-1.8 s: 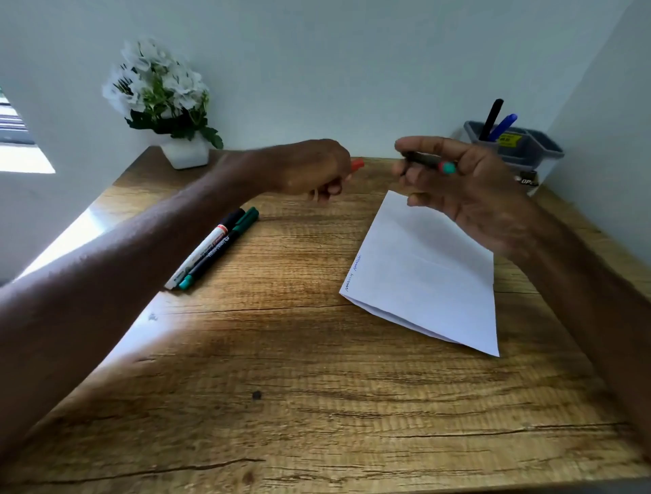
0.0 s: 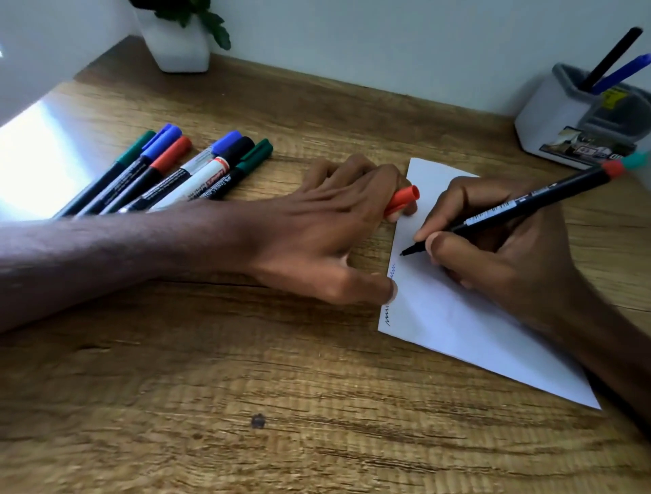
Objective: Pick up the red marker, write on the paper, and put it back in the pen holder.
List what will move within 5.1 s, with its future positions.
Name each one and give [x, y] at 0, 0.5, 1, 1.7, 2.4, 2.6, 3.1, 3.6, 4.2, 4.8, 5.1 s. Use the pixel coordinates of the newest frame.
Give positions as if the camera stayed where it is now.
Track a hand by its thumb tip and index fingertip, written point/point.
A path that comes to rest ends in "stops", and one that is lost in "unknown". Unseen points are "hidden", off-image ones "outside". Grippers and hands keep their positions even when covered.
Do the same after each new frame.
red marker with black barrel: [519, 206] [511, 206] [507, 204] [508, 201] [508, 197] [509, 198] [543, 190] [571, 178] [535, 180] [510, 189] [485, 171]
red marker cap: [403, 198] [402, 197] [401, 199] [400, 201] [400, 203] [400, 204] [399, 159] [393, 165] [403, 180] [409, 191] [407, 166]
folded white paper: [468, 300] [467, 300] [466, 299] [466, 300] [465, 298] [465, 299] [484, 283] stops
left hand: [397, 284]/[401, 210] [396, 283]/[391, 220] [390, 283]/[391, 208] [388, 286]/[398, 197] [389, 285]/[397, 198] [392, 285]/[396, 208] [399, 166]/[385, 192] [393, 174]/[408, 168] [406, 191]/[423, 174] [405, 193]/[417, 185] [410, 174]/[416, 155]
right hand: [419, 239]/[419, 245] [415, 239]/[413, 246] [415, 232]/[413, 239] [418, 225]/[413, 232] [420, 215]/[417, 225] [423, 212]/[419, 222] [466, 186]/[439, 185] [488, 168]/[482, 151] [459, 181]/[457, 173] [441, 199]/[440, 178] [501, 166]/[500, 149]

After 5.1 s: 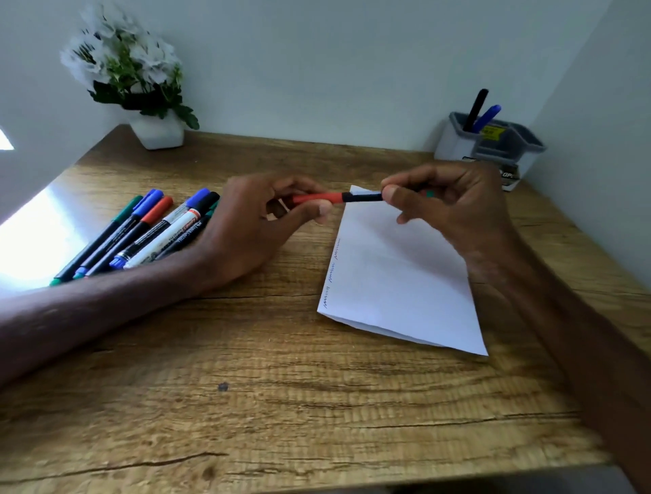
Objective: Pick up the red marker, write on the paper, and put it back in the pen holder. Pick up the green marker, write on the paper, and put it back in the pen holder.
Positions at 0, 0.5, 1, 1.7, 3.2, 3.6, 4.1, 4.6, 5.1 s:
red marker with black barrel: [368, 197] [432, 174] [522, 100] [491, 99] [480, 117] stops
red marker cap: [317, 199] [405, 159] [551, 68] [505, 77] [481, 115] stops
green marker with black barrel: [188, 234] [188, 234] [188, 234] [188, 234] hidden hidden [274, 210] [375, 207] [377, 195]
green marker cap: [213, 210] [213, 210] [213, 210] [213, 210] hidden hidden [295, 175] [342, 188] [336, 195]
left hand: [327, 204]/[331, 191] [407, 159]/[394, 158] [374, 172]/[375, 172] [375, 179]/[378, 177] [231, 187]/[224, 180] [258, 190]/[248, 187] [307, 152]/[305, 173] [332, 173]/[327, 173] [340, 201]/[329, 194]
right hand: [389, 192]/[388, 180] [422, 172]/[426, 150] [524, 91]/[554, 58] [516, 76]/[511, 59] [353, 227]/[336, 232] [351, 225]/[332, 230] [353, 221]/[334, 225] [357, 169]/[346, 203] [349, 199]/[338, 194]

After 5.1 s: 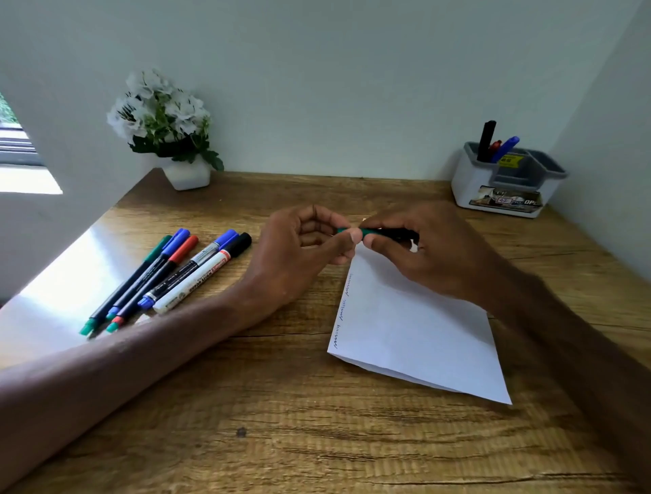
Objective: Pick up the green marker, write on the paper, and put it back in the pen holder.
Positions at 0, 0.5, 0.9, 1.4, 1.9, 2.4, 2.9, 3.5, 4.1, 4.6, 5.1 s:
green marker with black barrel: [392, 234] [388, 236] [406, 210] [425, 232] [412, 248] [408, 244] [409, 245] [406, 240] [404, 239] [401, 234] [400, 231]
green marker cap: [351, 232] [352, 233] [334, 221] [334, 230] [341, 248] [342, 247] [342, 248] [342, 247] stops
folded white paper: [413, 321] [413, 321] [413, 321] [409, 308] [415, 323] stops
left hand: [355, 237]/[345, 230] [352, 237]/[345, 227] [330, 222]/[333, 243] [353, 299]/[356, 238] [363, 332]/[354, 260] [361, 323]/[355, 258] [360, 325]/[350, 260] [359, 329]/[356, 258] [361, 317]/[349, 260] stops
right hand: [365, 235]/[354, 230] [364, 236]/[356, 224] [418, 202]/[401, 206] [398, 226]/[384, 233] [377, 275]/[368, 265] [370, 271]/[362, 272] [367, 272]/[366, 276] [367, 264]/[367, 270] [364, 259]/[366, 266] stops

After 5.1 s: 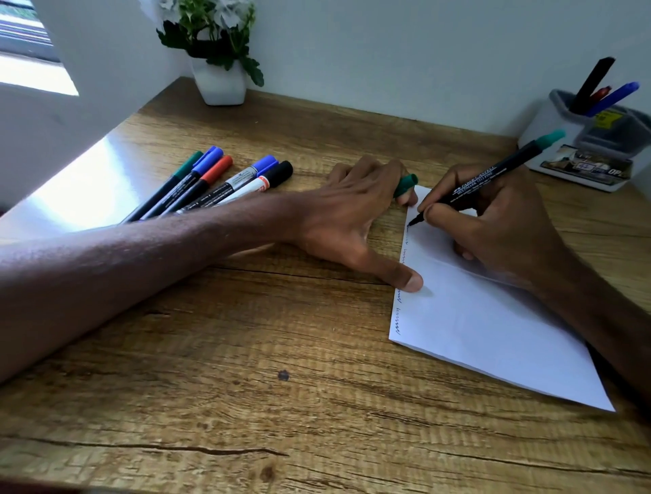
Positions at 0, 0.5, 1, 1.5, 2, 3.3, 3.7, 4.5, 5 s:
green marker with black barrel: [486, 178] [486, 174] [486, 172] [542, 153] [533, 152] [480, 168] [483, 152] outside [602, 56]
green marker cap: [406, 184] [406, 184] [406, 184] [392, 150] [397, 173] [406, 178] [425, 144] outside [615, 20]
folded white paper: [484, 293] [484, 293] [485, 294] [494, 284] stops
left hand: [417, 278]/[403, 205] [419, 282]/[402, 209] [415, 279]/[400, 206] [400, 160]/[387, 184] [406, 181]/[417, 179] [408, 182]/[425, 171] [443, 152]/[441, 134] [455, 132]/[457, 134] [451, 137]/[457, 141]
right hand: [425, 207]/[424, 213] [424, 197]/[426, 210] [425, 193]/[427, 206] [472, 167]/[462, 163] [485, 156]/[477, 152] [440, 177]/[439, 165] [494, 155]/[494, 133] outside [611, 25]/[611, 21]

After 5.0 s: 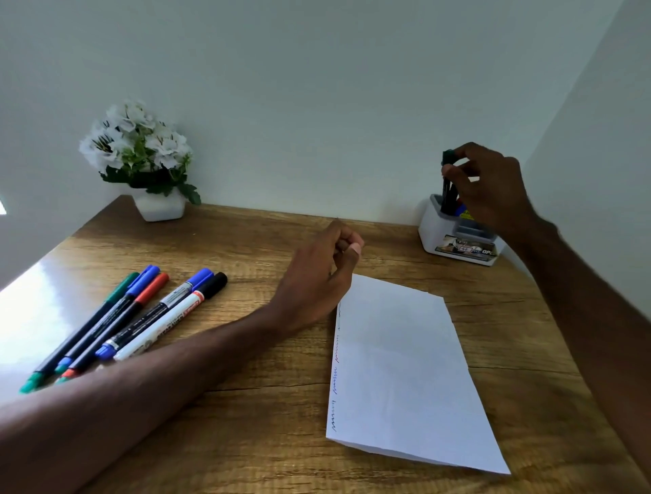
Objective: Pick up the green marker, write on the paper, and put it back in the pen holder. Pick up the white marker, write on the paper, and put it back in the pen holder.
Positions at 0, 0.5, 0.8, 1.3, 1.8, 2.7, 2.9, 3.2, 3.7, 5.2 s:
green marker with black barrel: [448, 181] [447, 203] stops
green marker cap: [449, 161] [448, 201] stops
white marker: [164, 323] [164, 323] [164, 323] [164, 327] [165, 331] [384, 303] [380, 275] [397, 280] [400, 284] [405, 271]
black marker cap: [213, 285] [213, 285] [213, 285] [214, 288] [215, 291] [346, 254] [361, 253] [372, 254] [375, 259] [314, 235]
left hand: [354, 245]/[360, 247] [354, 248]/[360, 249] [355, 247]/[360, 250] [318, 243]/[308, 237] [223, 294]/[220, 280] [351, 246]/[343, 258] [363, 242]/[355, 245] [368, 252]/[360, 253] [370, 254]/[360, 256] [351, 283]/[328, 256]
right hand: [448, 163]/[448, 159] [478, 152]/[461, 159] [411, 216]/[402, 228] [345, 302]/[341, 303] [340, 307]/[336, 308] [375, 242]/[354, 262] [368, 259]/[353, 263] [364, 260]/[361, 260] [365, 262]/[371, 265] [389, 250]/[373, 253]

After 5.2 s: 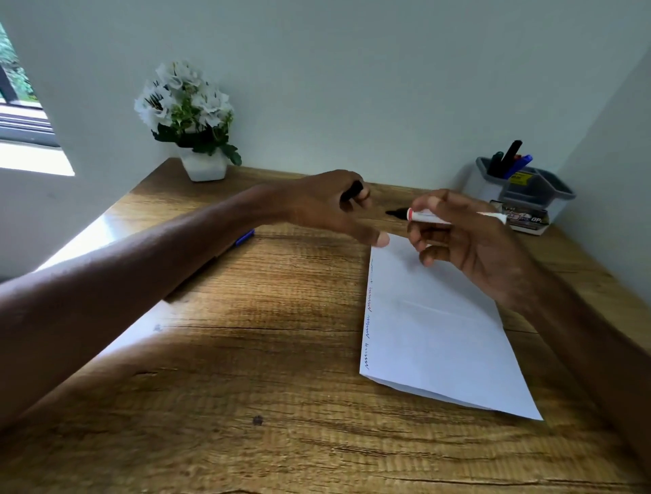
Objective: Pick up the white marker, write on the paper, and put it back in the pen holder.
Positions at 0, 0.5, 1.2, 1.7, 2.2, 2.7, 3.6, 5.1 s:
white marker: [448, 216] [429, 234] [427, 230] [420, 235] [419, 233] [419, 229] [431, 218] [442, 206]
black marker cap: [352, 190] [362, 231] [372, 242] [371, 243] [371, 244] [371, 244] [370, 243] [379, 213]
folded white paper: [436, 322] [433, 326] [445, 349] stops
left hand: [388, 239]/[365, 214] [373, 290]/[379, 245] [381, 312]/[381, 253] [382, 306]/[381, 254] [385, 318]/[372, 234] [378, 301]/[379, 255] [385, 310]/[383, 254] [389, 230]/[402, 219]
right hand: [429, 206]/[412, 211] [403, 249]/[396, 246] [399, 254]/[395, 247] [395, 259]/[387, 254] [394, 257]/[387, 251] [396, 249]/[389, 248] [402, 237]/[403, 237] [423, 213]/[423, 200]

